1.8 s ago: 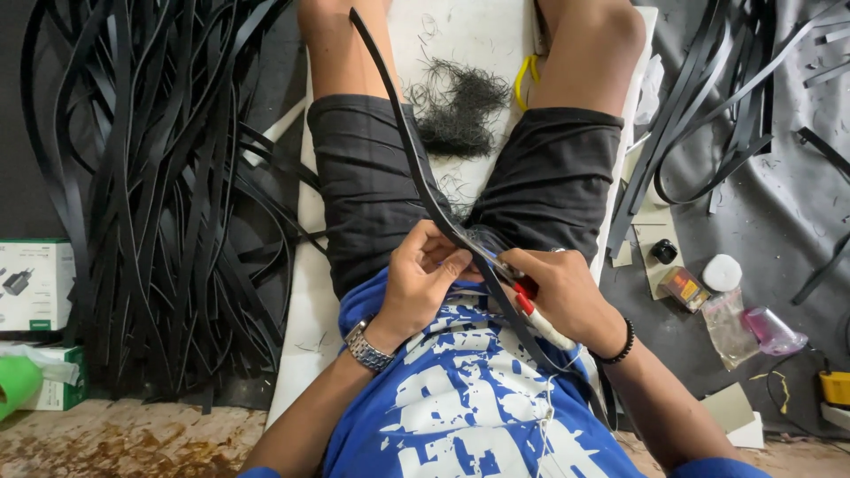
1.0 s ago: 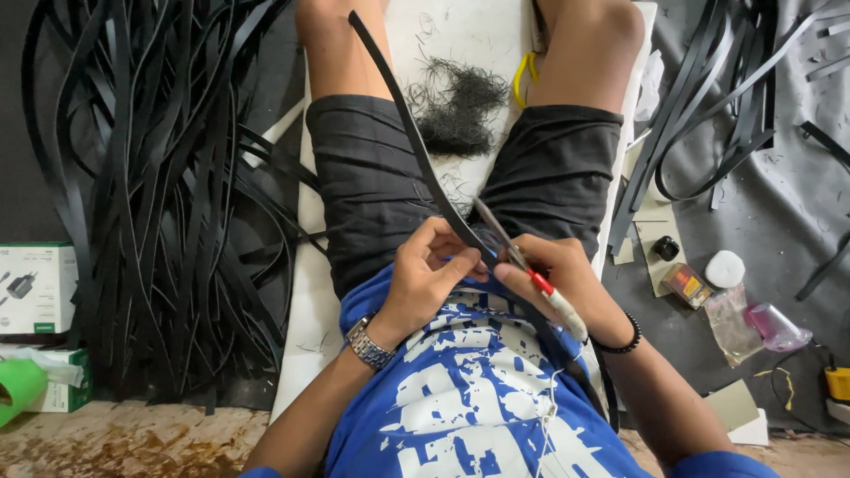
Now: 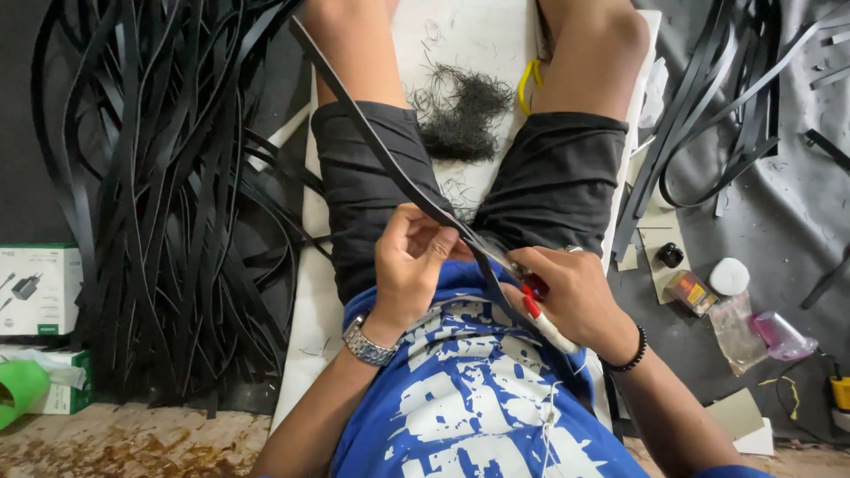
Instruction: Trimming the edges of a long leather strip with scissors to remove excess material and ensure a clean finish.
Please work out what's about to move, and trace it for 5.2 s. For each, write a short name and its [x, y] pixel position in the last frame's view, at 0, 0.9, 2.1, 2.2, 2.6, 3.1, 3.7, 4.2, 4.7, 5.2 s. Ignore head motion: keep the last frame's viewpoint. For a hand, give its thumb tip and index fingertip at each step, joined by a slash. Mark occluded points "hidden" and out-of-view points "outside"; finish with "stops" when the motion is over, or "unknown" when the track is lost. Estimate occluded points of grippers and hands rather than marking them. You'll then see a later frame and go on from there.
long black leather strip: [428, 204] [433, 213] [450, 219] [457, 223] [425, 214] [430, 213] [440, 219] [451, 221] [437, 214] [442, 219]
scissors with red and white handles: [526, 292] [518, 292] [538, 277] [528, 288] [535, 279] [513, 290] [517, 290] [524, 287] [517, 293] [514, 292]
left hand: [451, 229]/[442, 219] [459, 239]/[451, 230] [479, 250]/[473, 241] [478, 250]/[471, 235] [417, 217]/[410, 202] [453, 238]/[443, 226] [466, 248]/[461, 237] [456, 238]/[451, 223] [444, 227]/[437, 218] [447, 230]/[440, 225]
right hand: [504, 288]/[508, 266] [507, 278]/[505, 265] [497, 269]/[502, 262] [498, 278]/[498, 271] [514, 274]/[520, 257] [498, 279]/[504, 270] [502, 276]/[509, 271] [494, 276]/[496, 275] [499, 284]/[504, 267] [501, 278]/[507, 271]

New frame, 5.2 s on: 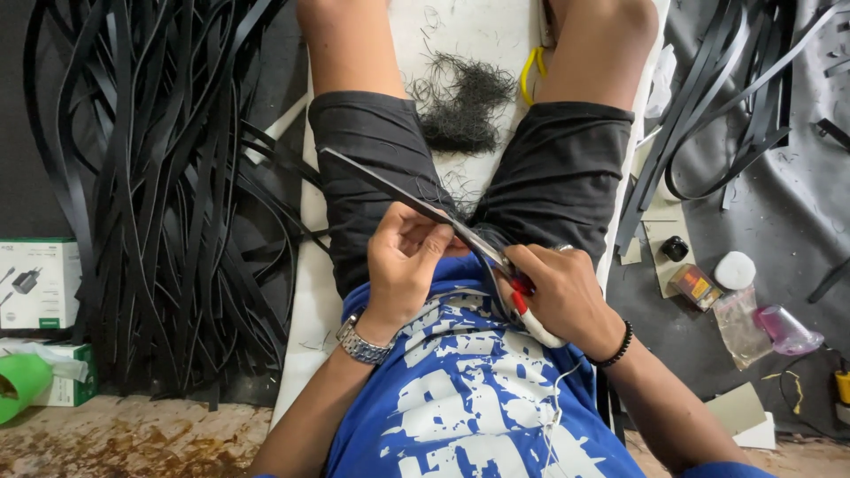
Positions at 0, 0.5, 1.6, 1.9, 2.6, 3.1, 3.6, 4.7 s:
long black leather strip: [441, 215] [456, 226] [448, 223] [457, 231] [475, 253] [474, 245] [485, 265] [497, 280]
scissors with red and white handles: [515, 289] [521, 287] [521, 292] [515, 289] [533, 278] [550, 272] [513, 286] [519, 284]
left hand: [447, 226]/[439, 221] [474, 250]/[468, 241] [441, 226]/[443, 221] [450, 235]/[452, 233] [460, 244]/[463, 240] [415, 208]/[420, 203] [444, 228]/[447, 228] [468, 246]/[470, 248]
right hand: [502, 274]/[508, 267] [504, 271]/[513, 268] [499, 286]/[504, 266] [504, 277]/[511, 272] [499, 262]/[504, 260] [513, 259]/[516, 252] [494, 268]/[504, 266] [504, 266]/[508, 262]

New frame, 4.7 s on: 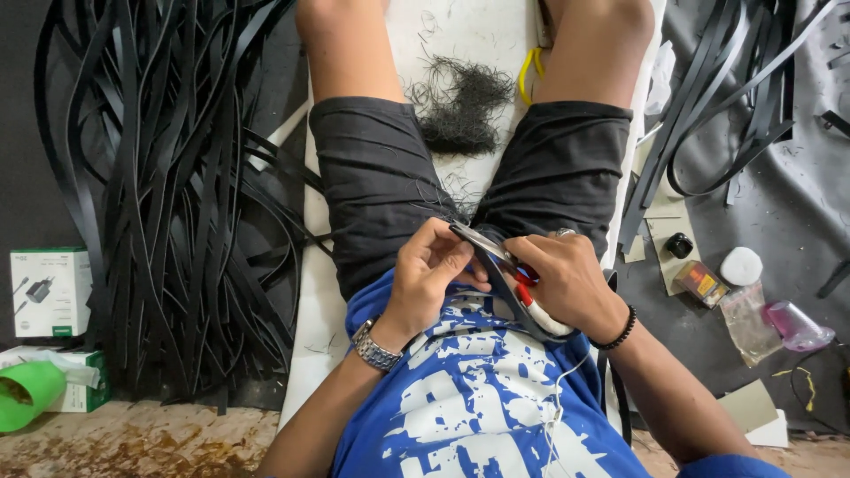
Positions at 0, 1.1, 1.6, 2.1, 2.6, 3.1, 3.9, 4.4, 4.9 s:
long black leather strip: [497, 279] [474, 202] [452, 153] [430, 105] [420, 117] [423, 123] [436, 127] [437, 130] [445, 136]
scissors with red and white handles: [519, 283] [559, 215] [559, 215] [559, 215] [534, 213] [559, 227] [531, 297] [534, 298] [538, 300]
left hand: [467, 246]/[469, 248] [365, 156]/[359, 142] [347, 264]/[363, 259] [422, 223]/[432, 212] [436, 213]/[435, 197] [448, 224]/[435, 184] [480, 251]/[453, 202] [483, 255]/[455, 206] [488, 258]/[460, 204]
right hand: [504, 265]/[508, 261] [579, 271]/[579, 228] unknown

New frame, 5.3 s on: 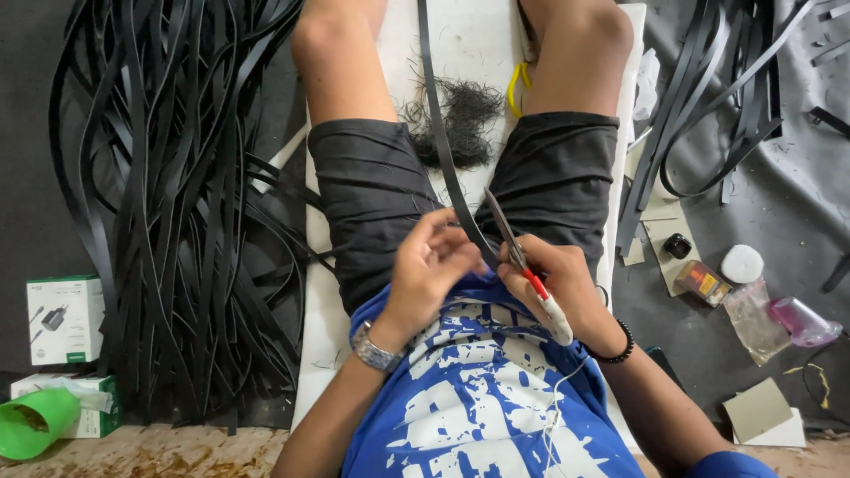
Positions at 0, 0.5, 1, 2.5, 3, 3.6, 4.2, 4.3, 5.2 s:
long black leather strip: [442, 149] [403, 148] [417, 163] [434, 174] [434, 177] [412, 181] [411, 186] [412, 187] [431, 197]
scissors with red and white handles: [533, 280] [560, 294] [530, 304] [545, 281] [570, 279] [525, 300] [523, 296] stops
left hand: [476, 252]/[460, 212] [426, 210]/[415, 177] [461, 242]/[441, 214] [477, 252]/[460, 225] [452, 217]/[441, 187] [449, 234]/[432, 211] [449, 237]/[432, 216] [452, 238]/[435, 219] [468, 251]/[455, 233]
right hand: [502, 267]/[496, 262] [524, 285]/[520, 273] [510, 297]/[503, 280] [514, 275]/[517, 269] [520, 275]/[527, 284] [502, 290]/[513, 284] [517, 285]/[514, 280] [512, 284]/[515, 280] [517, 277]/[516, 276]

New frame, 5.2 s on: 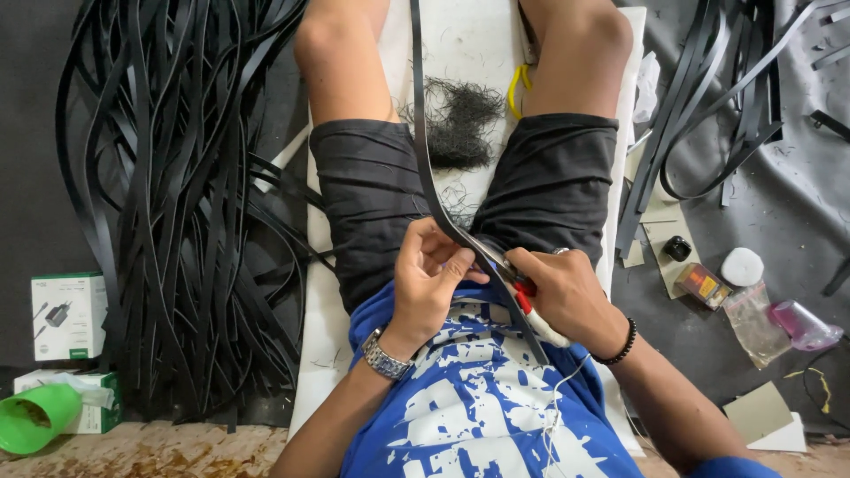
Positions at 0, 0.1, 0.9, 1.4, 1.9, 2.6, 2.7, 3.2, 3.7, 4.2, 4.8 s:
long black leather strip: [432, 197] [435, 199] [429, 191] [433, 199] [434, 200] [472, 207] [470, 207] [429, 203] [432, 210] [441, 215] [441, 210]
scissors with red and white handles: [519, 292] [526, 291] [568, 288] [530, 291] [524, 286] [551, 275] [555, 279] [540, 296] [523, 294] [522, 289] [534, 287]
left hand: [468, 250]/[455, 232] [468, 250]/[454, 231] [447, 213]/[436, 195] [467, 236]/[453, 223] [469, 238]/[455, 224] [495, 241]/[484, 222] [482, 230]/[477, 215] [453, 231]/[446, 222] [459, 239]/[449, 230] [467, 244]/[459, 235] [442, 217]/[438, 198]
right hand: [516, 276]/[515, 276] [515, 275]/[514, 272] [538, 281]/[545, 265] [517, 280]/[523, 276] [509, 274]/[522, 272] [514, 268]/[515, 259] [520, 272]/[522, 266] [519, 288]/[524, 267] [510, 282]/[511, 273] [507, 275]/[513, 270] [501, 275]/[505, 276]

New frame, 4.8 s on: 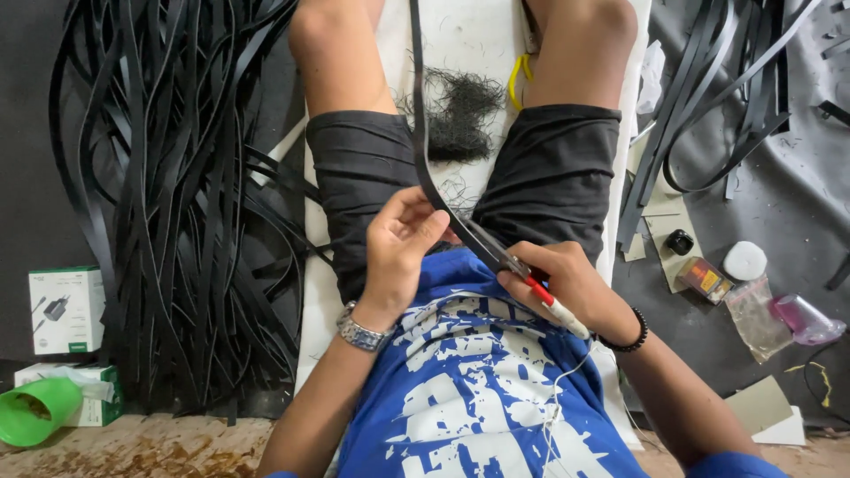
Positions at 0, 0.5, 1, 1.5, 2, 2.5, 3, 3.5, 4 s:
long black leather strip: [441, 206] [424, 201] [435, 207] [445, 215] [438, 218] [424, 213] [429, 217] [439, 223] [436, 213]
scissors with red and white handles: [535, 285] [525, 291] [521, 289] [535, 275] [554, 273] [523, 303] [516, 297] [535, 279] [555, 271]
left hand: [441, 214]/[438, 194] [448, 227]/[433, 208] [466, 240]/[450, 221] [475, 245]/[461, 225] [452, 237]/[446, 217] [455, 245]/[443, 232] [458, 246]/[445, 234] [465, 250]/[454, 235] [453, 231]/[443, 214]
right hand: [501, 273]/[506, 274] [507, 282]/[509, 263] [503, 277]/[512, 267] [505, 266]/[509, 263] [509, 271]/[514, 275] [502, 293]/[506, 277] [500, 284]/[501, 271] [498, 271]/[501, 267] [512, 261]/[516, 262]

